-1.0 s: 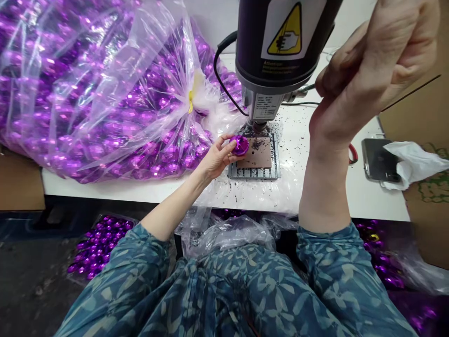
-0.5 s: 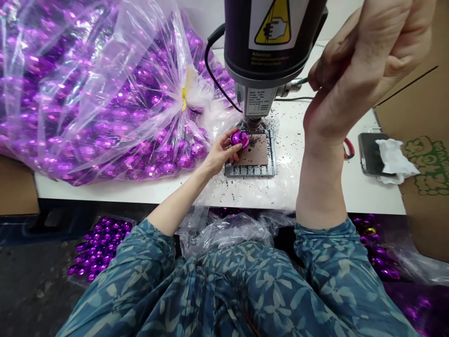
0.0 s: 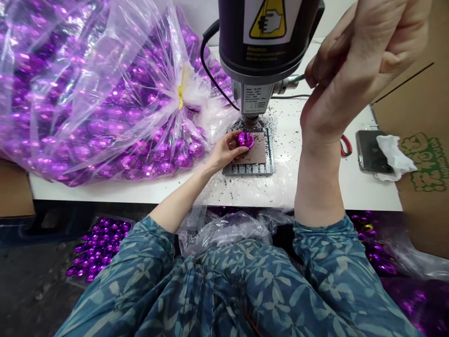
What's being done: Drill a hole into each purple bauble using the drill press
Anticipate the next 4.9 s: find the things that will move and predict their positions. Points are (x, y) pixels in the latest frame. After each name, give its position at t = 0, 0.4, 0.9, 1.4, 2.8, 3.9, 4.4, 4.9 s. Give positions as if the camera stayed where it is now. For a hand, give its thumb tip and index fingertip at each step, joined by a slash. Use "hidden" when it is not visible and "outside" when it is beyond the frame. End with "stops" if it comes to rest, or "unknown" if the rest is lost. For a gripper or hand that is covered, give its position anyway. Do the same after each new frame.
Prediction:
metal drill press feed lever: (301, 78) (300, 78) (303, 69) (303, 70) (295, 91) (299, 76) stops
left hand: (248, 148)/(244, 132) (245, 147)/(237, 134) (244, 145)/(241, 132) (254, 152)/(247, 135) (253, 152)/(248, 136) (206, 126)/(217, 122) (192, 129)/(192, 131) (202, 135)/(196, 112)
right hand: outside outside/(340, 17) outside/(365, 6) outside (328, 91)/(312, 126) outside/(348, 46) outside/(343, 46) outside/(352, 48)

